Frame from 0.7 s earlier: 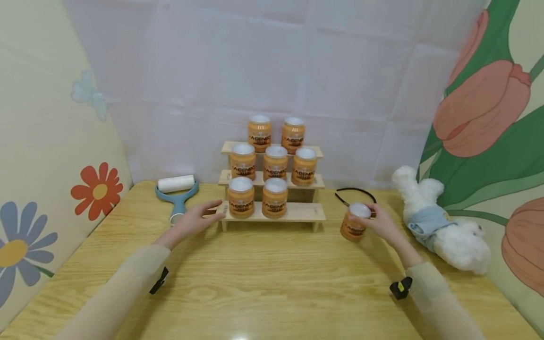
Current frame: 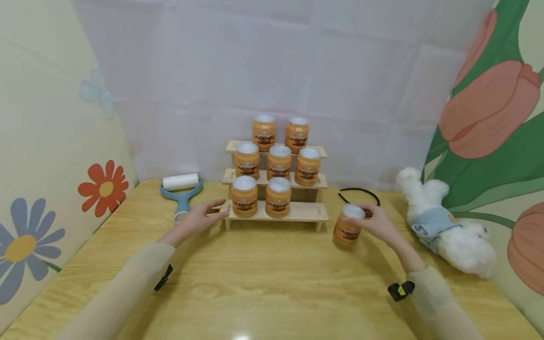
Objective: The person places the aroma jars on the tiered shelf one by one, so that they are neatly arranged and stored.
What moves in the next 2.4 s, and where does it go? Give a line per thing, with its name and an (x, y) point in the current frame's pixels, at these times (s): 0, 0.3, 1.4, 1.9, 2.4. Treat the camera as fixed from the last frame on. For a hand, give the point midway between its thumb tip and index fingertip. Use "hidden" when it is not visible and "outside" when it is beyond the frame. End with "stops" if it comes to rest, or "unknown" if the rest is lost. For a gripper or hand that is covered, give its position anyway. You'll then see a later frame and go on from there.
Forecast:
orange aroma jar with white lid: (348, 226) (342, 219) (312, 203) (308, 200) (309, 200)
right hand: (331, 211) (321, 205) (294, 190) (290, 188) (290, 187)

